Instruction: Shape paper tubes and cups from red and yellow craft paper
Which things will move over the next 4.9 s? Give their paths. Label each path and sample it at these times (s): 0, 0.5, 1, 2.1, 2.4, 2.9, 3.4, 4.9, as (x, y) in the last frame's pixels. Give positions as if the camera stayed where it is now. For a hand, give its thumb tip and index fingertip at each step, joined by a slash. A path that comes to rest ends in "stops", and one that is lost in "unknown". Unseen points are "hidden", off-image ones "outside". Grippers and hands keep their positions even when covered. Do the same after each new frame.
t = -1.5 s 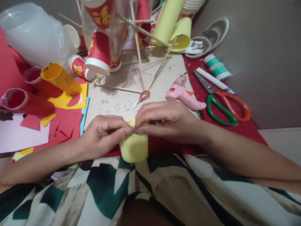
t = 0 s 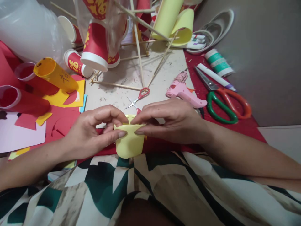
pale yellow paper tube: (130, 139) (129, 138) (129, 137) (129, 135) (129, 139) (144, 134) (137, 107) (131, 146)
left hand: (127, 132)/(126, 126) (127, 133)/(124, 132) (128, 134)/(124, 137) (126, 135)/(129, 134) (114, 109)/(122, 101) (117, 107)/(114, 115) (115, 102)/(113, 108) (121, 115)/(114, 123)
right hand: (135, 131)/(133, 130) (136, 130)/(137, 136) (136, 133)/(135, 136) (140, 132)/(139, 136) (142, 119)/(147, 123) (135, 100)/(138, 109) (159, 93)/(149, 83) (130, 110)/(128, 117)

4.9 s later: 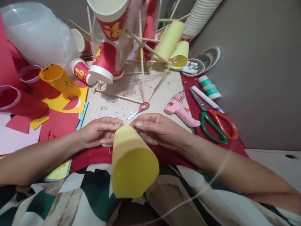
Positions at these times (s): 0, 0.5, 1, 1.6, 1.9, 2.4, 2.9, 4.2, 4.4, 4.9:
pale yellow paper tube: (132, 161) (136, 163) (134, 167) (135, 163) (145, 131) (149, 111) (139, 104) (127, 125) (125, 126) (128, 118)
left hand: (125, 128)/(116, 134) (130, 132)/(123, 137) (131, 131)/(123, 139) (132, 125)/(124, 137) (128, 122)/(126, 129) (122, 122)/(124, 123) (120, 115)/(117, 114) (127, 121)/(128, 113) (124, 120)/(129, 116) (114, 106)/(121, 101)
right hand: (133, 124)/(130, 130) (134, 130)/(132, 133) (131, 138)/(137, 143) (131, 133)/(137, 139) unknown

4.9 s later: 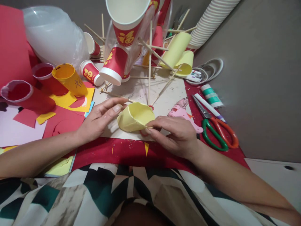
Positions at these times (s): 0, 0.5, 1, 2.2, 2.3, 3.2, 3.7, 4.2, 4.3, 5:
pale yellow paper tube: (135, 118) (138, 120) (134, 140) (135, 147) (136, 147) (135, 144) stops
left hand: (123, 106)/(129, 102) (119, 117)/(125, 93) (130, 138)/(141, 110) (136, 144)/(137, 135) (135, 145)/(136, 135) (136, 145)/(134, 137) stops
right hand: (146, 130)/(145, 134) (146, 130)/(145, 134) (145, 136)/(146, 138) (139, 142)/(139, 141) (140, 143)/(138, 143) (140, 143)/(140, 142) (139, 143)/(139, 142) (139, 142)/(139, 140) (138, 143)/(140, 141) (139, 144)/(138, 144)

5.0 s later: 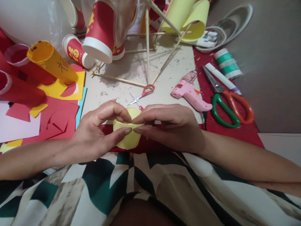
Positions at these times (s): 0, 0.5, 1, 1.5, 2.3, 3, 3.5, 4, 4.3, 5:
pale yellow paper tube: (128, 130) (128, 130) (129, 128) (129, 126) (131, 126) (131, 123) (130, 126) stops
left hand: (130, 131)/(128, 122) (130, 129)/(128, 120) (130, 131)/(128, 124) (129, 130)/(131, 128) (128, 130)/(129, 132) (127, 129)/(127, 130) (126, 129)/(127, 123) (130, 132)/(125, 127) (130, 133)/(128, 128) (130, 132)/(127, 132)
right hand: (134, 129)/(133, 128) (136, 131)/(132, 129) (134, 131)/(135, 131) (135, 130)/(137, 131) (136, 129)/(136, 133) (137, 130)/(132, 124) (142, 128)/(142, 129) (138, 130)/(137, 132) (140, 128)/(142, 133) (141, 131)/(138, 133)

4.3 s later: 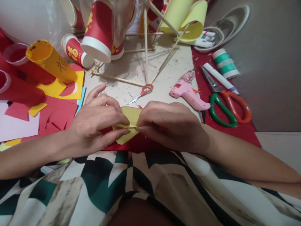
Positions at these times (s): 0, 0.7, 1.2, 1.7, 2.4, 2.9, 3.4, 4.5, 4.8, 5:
left hand: (128, 132)/(126, 126) (128, 131)/(125, 130) (127, 133)/(127, 132) (125, 132)/(127, 120) (125, 129)/(123, 129) (128, 131)/(126, 131) (130, 131)/(127, 127) (127, 133)/(125, 129) (126, 134)/(128, 129) (126, 132)/(130, 124)
right hand: (138, 126)/(140, 132) (139, 129)/(136, 131) (137, 132)/(133, 132) (140, 128)/(141, 132) (140, 128)/(140, 133) (136, 132)/(135, 134) (136, 132)/(135, 133) (138, 129)/(138, 132) (138, 130)/(136, 133) (142, 127)/(139, 133)

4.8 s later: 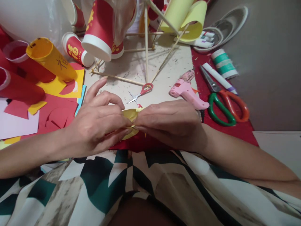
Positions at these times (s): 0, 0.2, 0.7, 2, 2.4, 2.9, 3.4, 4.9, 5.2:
pale yellow paper tube: (130, 125) (130, 125) (129, 127) (128, 128) (128, 129) (128, 131) (127, 143) (128, 132) (128, 128)
left hand: (126, 131)/(128, 127) (126, 129)/(130, 121) (129, 138)/(136, 118) (125, 134)/(127, 126) (128, 133)/(125, 127) (126, 132)/(125, 133) (131, 130)/(127, 135) (126, 133)/(126, 126) (128, 129)/(125, 129)
right hand: (138, 128)/(136, 131) (142, 125)/(139, 131) (142, 126)/(138, 132) (139, 132)/(138, 133) (139, 131)/(141, 135) (137, 133)/(136, 136) (134, 134)/(138, 134) (133, 130)/(136, 132) (134, 129)/(138, 132)

